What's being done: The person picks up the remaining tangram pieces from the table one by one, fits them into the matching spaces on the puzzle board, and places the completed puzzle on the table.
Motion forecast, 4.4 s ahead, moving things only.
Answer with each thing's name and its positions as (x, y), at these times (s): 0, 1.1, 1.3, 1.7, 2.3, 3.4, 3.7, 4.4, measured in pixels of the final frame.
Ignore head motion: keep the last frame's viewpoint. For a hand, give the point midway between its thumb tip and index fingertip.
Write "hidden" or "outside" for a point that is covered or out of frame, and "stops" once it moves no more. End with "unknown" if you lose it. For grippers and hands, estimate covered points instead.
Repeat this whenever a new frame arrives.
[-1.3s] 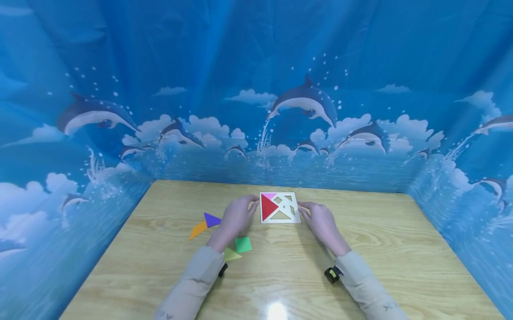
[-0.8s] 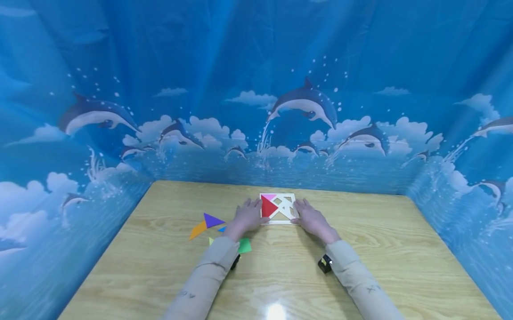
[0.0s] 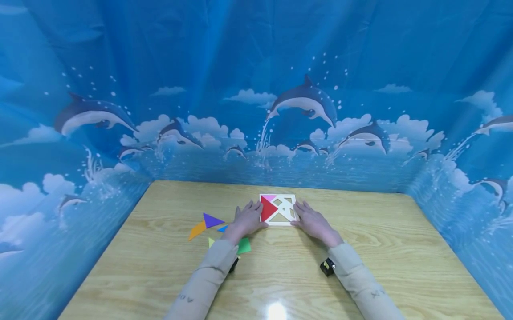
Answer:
white square tangram board: (278, 210) (278, 214) (278, 215) (278, 217) (278, 220) (279, 228) (279, 230) (279, 235)

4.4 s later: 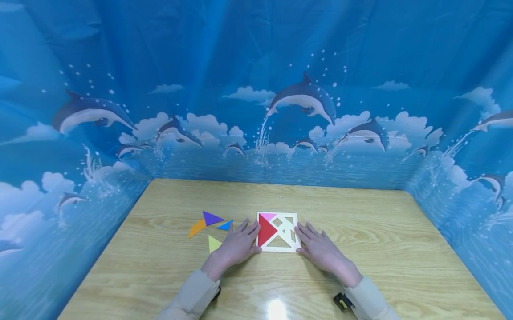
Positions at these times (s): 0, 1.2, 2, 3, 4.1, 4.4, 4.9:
white square tangram board: (278, 232) (278, 239) (277, 244) (276, 248) stops
large yellow triangle: (214, 245) (214, 245) (214, 245) (214, 245) (222, 252) (222, 254) (221, 257)
left hand: (260, 239) (259, 247) (258, 253) (256, 256) (217, 253) stops

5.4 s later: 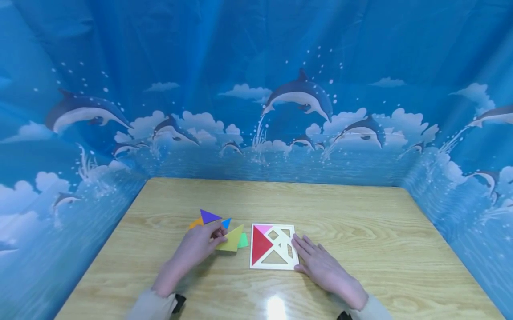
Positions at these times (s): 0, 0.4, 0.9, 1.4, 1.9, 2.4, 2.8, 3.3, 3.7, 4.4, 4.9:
large yellow triangle: (231, 241) (244, 234) (250, 243) (255, 240) (265, 243) (278, 253) (277, 258) (275, 259) stops
left hand: (226, 239) (239, 231) (247, 232) (246, 236) (258, 242) (271, 252) (270, 257) (269, 254) (268, 256) (269, 251) (245, 232)

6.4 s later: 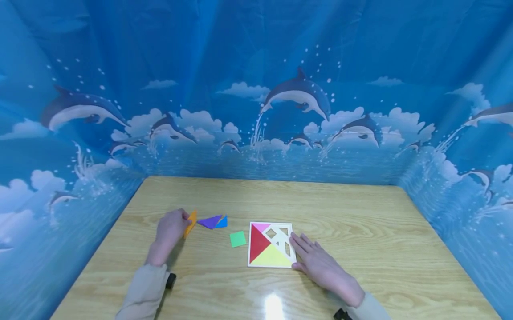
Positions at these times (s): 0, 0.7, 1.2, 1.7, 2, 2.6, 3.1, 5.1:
orange parallelogram: (191, 223) (205, 211) (225, 215) (245, 219) (263, 226) (283, 240) (288, 248) (288, 249)
left hand: (188, 222) (202, 203) (223, 206) (243, 210) (260, 217) (278, 231) (283, 239) (244, 223)

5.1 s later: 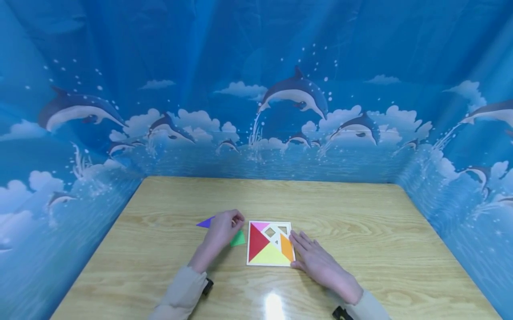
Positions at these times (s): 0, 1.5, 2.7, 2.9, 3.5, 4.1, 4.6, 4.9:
green square: (239, 238) (241, 229) (270, 228) (271, 229) stops
left hand: (242, 223) (241, 223) (269, 224) (270, 226) (270, 230) (272, 232) (268, 221) (255, 215)

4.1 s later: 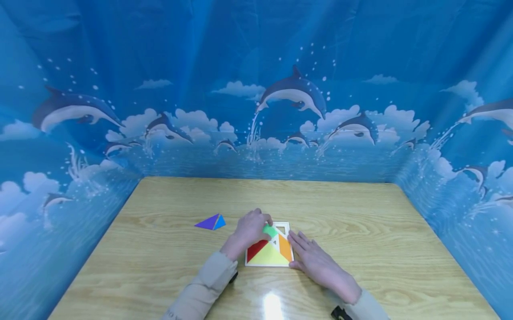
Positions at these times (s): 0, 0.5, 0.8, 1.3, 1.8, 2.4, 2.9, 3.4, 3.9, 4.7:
small blue triangle: (220, 223) (220, 223) (220, 223) (220, 223) (222, 220) (226, 220) (235, 219) (241, 221) (249, 223) (264, 226)
left hand: (271, 232) (266, 222) (254, 215) (226, 212) (220, 225) (225, 225) (237, 218) (242, 221) (250, 221) (267, 224)

